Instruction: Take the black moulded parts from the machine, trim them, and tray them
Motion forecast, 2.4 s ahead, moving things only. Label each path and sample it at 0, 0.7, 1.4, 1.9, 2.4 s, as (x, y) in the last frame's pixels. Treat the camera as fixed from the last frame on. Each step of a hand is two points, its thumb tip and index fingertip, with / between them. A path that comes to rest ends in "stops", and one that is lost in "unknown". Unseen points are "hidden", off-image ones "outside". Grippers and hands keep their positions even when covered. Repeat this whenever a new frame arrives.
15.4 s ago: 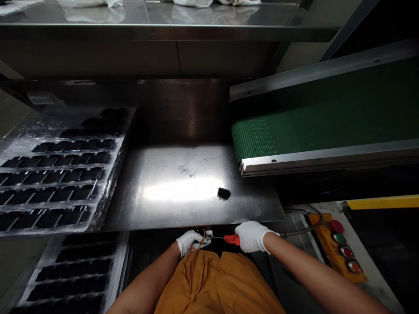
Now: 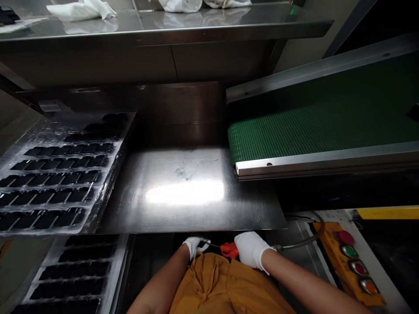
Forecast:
left hand: (208, 233)/(208, 234) (210, 247)/(209, 248) (207, 251)/(214, 241) (209, 248)/(212, 240) (210, 248)/(209, 249)
right hand: (243, 259)/(243, 254) (248, 258)/(246, 253) stops

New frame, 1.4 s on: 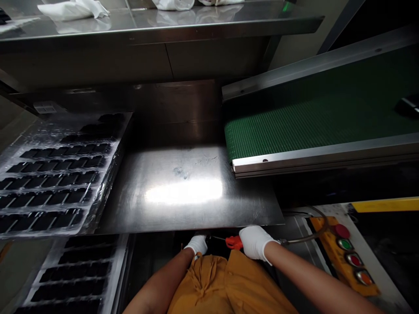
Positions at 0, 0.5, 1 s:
left hand: (206, 248)/(213, 238) (208, 245)/(211, 238) (209, 245)/(208, 247)

